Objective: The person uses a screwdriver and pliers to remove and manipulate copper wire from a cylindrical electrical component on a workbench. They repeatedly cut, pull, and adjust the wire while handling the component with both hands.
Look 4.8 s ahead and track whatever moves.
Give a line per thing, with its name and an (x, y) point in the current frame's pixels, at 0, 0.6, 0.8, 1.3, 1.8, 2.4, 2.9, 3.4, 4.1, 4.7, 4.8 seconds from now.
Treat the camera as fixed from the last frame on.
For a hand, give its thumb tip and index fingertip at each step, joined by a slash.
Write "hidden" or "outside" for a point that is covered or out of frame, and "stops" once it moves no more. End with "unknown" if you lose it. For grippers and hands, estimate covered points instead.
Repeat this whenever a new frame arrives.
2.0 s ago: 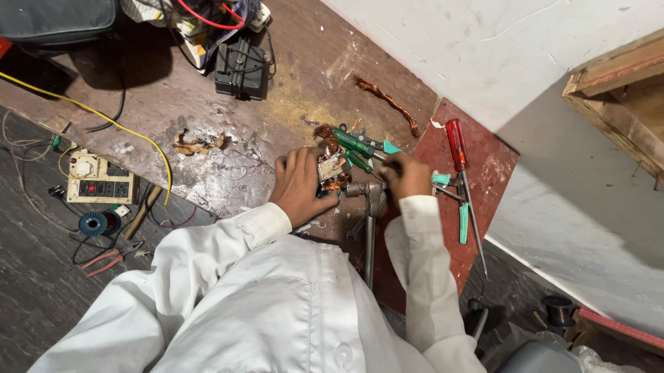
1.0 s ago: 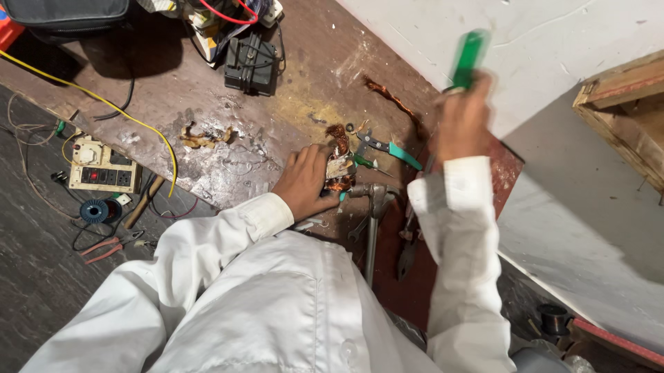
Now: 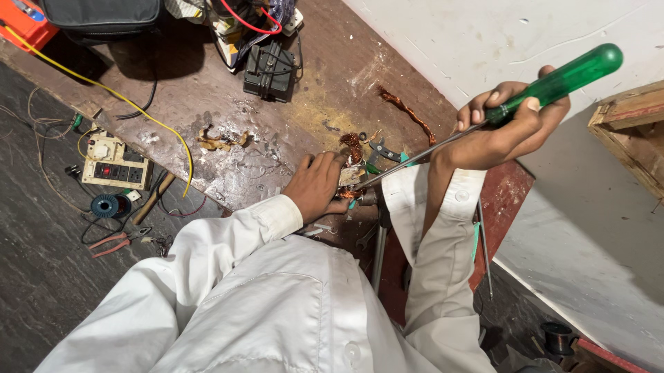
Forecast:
long green-handled screwdriver: (488, 120) (437, 116) (424, 108) (397, 108) (404, 220) (373, 281) (412, 243) (393, 242) (406, 227) (409, 175) (399, 158)
metal motor stator with copper windings: (352, 175) (352, 176) (353, 176) (349, 178) (351, 191) (349, 198) (344, 181) (358, 178) (346, 160) (327, 164) (320, 161)
copper wire bundle: (352, 145) (357, 146) (359, 146) (356, 149) (361, 167) (358, 179) (342, 160) hidden hidden (337, 159) (326, 152)
left hand: (349, 208)/(336, 158) (349, 204)/(338, 153) (345, 203)/(343, 156) (337, 205)/(337, 160) (328, 202)/(345, 166) (317, 201)/(341, 173) (360, 204)/(332, 162) (355, 207)/(349, 192) (347, 163)/(343, 155) (313, 193)/(325, 143) (316, 190)/(313, 141)
right hand: (534, 102)/(549, 69) (467, 46)/(456, 78) (445, 25)/(445, 62) (398, 33)/(403, 55) (401, 200)/(399, 211) (361, 300)/(374, 317) (443, 273)/(466, 250) (404, 265)/(419, 264) (421, 251)/(421, 228) (426, 189)/(429, 183) (411, 170)/(415, 166)

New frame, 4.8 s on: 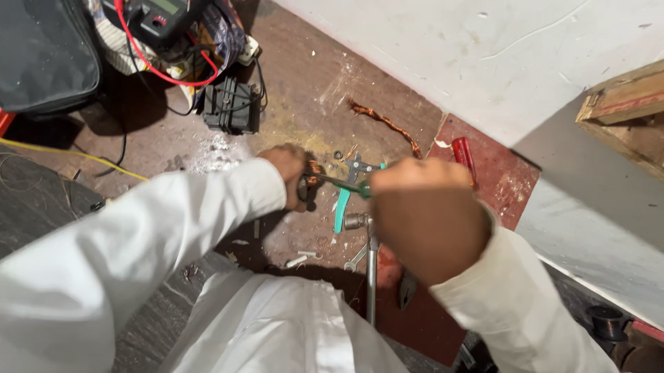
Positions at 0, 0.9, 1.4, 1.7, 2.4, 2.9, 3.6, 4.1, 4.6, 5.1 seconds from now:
long green-handled screwdriver: (361, 190) (355, 221) (347, 225) (373, 207) (351, 212) (317, 171) (333, 183) (339, 219) (387, 243) (377, 251)
metal motor stator with copper windings: (308, 180) (291, 177) (291, 177) (294, 178) (297, 178) (317, 186) (316, 179) (303, 177) (308, 178) (308, 177)
copper wire bundle: (313, 170) (296, 164) (294, 165) (299, 168) (304, 166) (326, 178) (328, 160) (327, 151) stops
left hand: (306, 212)/(300, 160) (314, 193)/(259, 142) (308, 200)/(277, 162) (307, 205)/(280, 167) (308, 207)/(286, 165) (309, 220)/(303, 171) (326, 214)/(298, 145) (300, 201)/(277, 159) (290, 181)/(274, 167) (290, 177)/(280, 178)
right hand: (376, 202)/(380, 196) (387, 273)/(394, 249) (371, 266)/(375, 249) (405, 231)/(409, 211) (389, 252)/(393, 241) (345, 227)/(350, 224) (362, 225)/(366, 217) (372, 256)/(379, 252) (438, 292)/(434, 292) (422, 290)/(418, 291)

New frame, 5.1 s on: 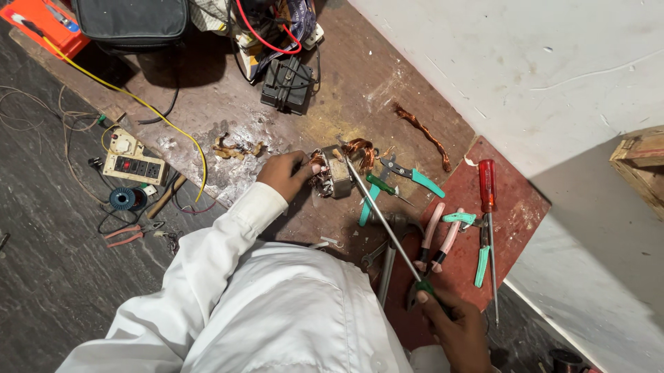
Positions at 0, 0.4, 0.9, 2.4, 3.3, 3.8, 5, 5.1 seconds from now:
long green-handled screwdriver: (398, 246) (399, 248) (416, 228) (401, 142) stops
metal motor stator with copper windings: (333, 172) (335, 172) (333, 168) (329, 171) (356, 144) (363, 165) stops
copper wire bundle: (359, 152) (361, 153) (362, 156) (315, 179) (259, 175) (350, 144) (406, 134) (383, 151)
left hand: (318, 168)/(305, 168) (319, 167)/(305, 166) (306, 156)/(315, 141) (313, 187)/(311, 203) (222, 225)/(213, 256) (317, 169)/(304, 190) (348, 181)/(375, 163) (373, 173)/(394, 156)
right hand: (424, 294)/(417, 297) (418, 298)/(414, 301) (421, 280)/(413, 277) (320, 188)/(325, 157) (359, 150)/(365, 123) (360, 173)/(394, 132) (404, 160)/(423, 154) (393, 175)/(401, 150)

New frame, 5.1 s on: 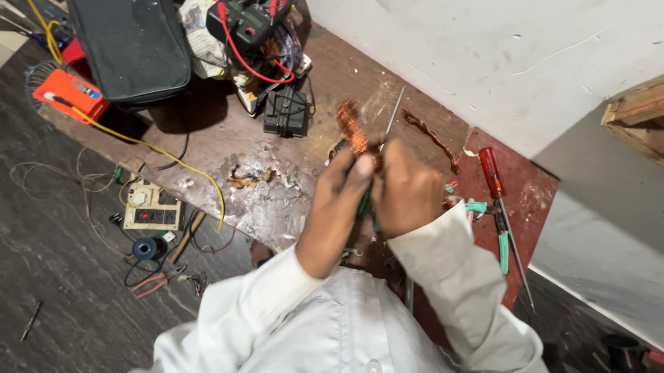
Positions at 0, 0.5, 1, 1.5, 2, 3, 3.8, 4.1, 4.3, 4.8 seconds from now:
copper wire bundle: (365, 150) (335, 158) (337, 144) (348, 150) (325, 133) (360, 129) (386, 153) (370, 149) (367, 149) (362, 143)
left hand: (360, 168)/(376, 153) (301, 98)/(323, 131) (292, 78)/(321, 117) (305, 76)/(322, 125) (269, 56)/(289, 91) (330, 74)/(348, 104) (365, 84)/(374, 119) (342, 83)/(357, 116) (347, 86)/(360, 116) (343, 89)/(360, 118)
right hand: (380, 169)/(381, 146) (347, 192)/(379, 155) (356, 191)/(411, 166) (366, 197)/(385, 170) (329, 217)/(419, 149) (381, 184)/(410, 147) (358, 219)/(407, 189) (387, 204)/(395, 191) (395, 193)/(386, 203) (376, 197)/(392, 162)

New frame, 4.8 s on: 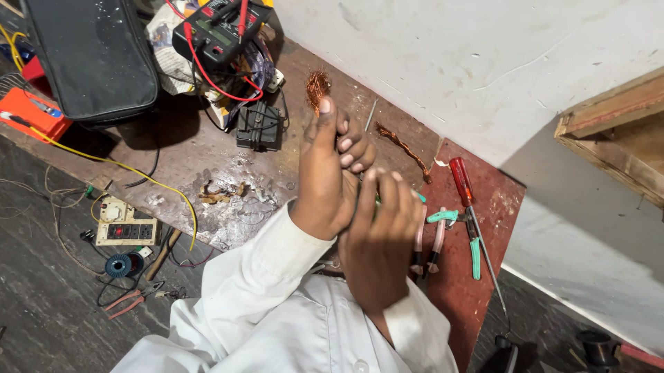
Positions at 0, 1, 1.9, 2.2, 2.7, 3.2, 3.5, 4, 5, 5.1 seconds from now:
copper wire bundle: (344, 155) (348, 133) (336, 150) (374, 192) (350, 186) (365, 193) (365, 198) (315, 202) (315, 204) (311, 205)
left hand: (325, 102)/(342, 131) (354, 84)/(339, 122) (363, 132)/(343, 122) (341, 153)/(343, 128) (299, 178)/(298, 186) (302, 183)/(304, 172) (292, 206)/(288, 205) (311, 212)/(315, 207) (326, 176)/(328, 183) (316, 165)/(311, 185)
right hand: (359, 208)/(373, 175) (348, 174)/(367, 160) (318, 188)/(346, 184) (365, 223)/(383, 234) (342, 190)/(330, 204) (357, 196)/(344, 207) (357, 202)/(342, 213) (313, 224)/(307, 218) (318, 230)/(318, 227) (314, 234)/(317, 237)

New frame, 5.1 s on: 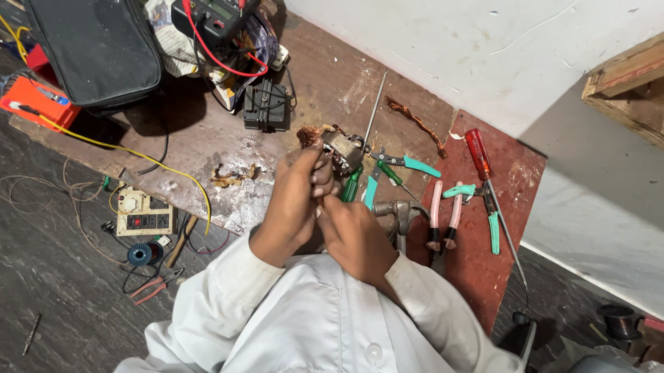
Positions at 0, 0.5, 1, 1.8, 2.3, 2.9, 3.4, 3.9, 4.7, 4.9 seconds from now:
copper wire bundle: (316, 184) (309, 174) (353, 179) (379, 160) (401, 159) (344, 82) stops
left hand: (321, 142)/(316, 164) (322, 143)/(316, 150) (381, 141)/(362, 137) (406, 129)/(388, 141) (343, 156)/(390, 66) (328, 163)/(305, 159) (313, 156)/(310, 171) (309, 177)/(307, 195) (320, 204)/(325, 193) (336, 188)/(335, 180)
right hand: (320, 214)/(323, 218) (330, 204)/(340, 169) (339, 208)/(330, 202) (365, 189)/(379, 199) (385, 229)/(407, 222) (352, 106)/(356, 95) (360, 199)/(362, 188) (330, 170)/(319, 177) (363, 240)/(359, 250) (390, 163)/(386, 174)

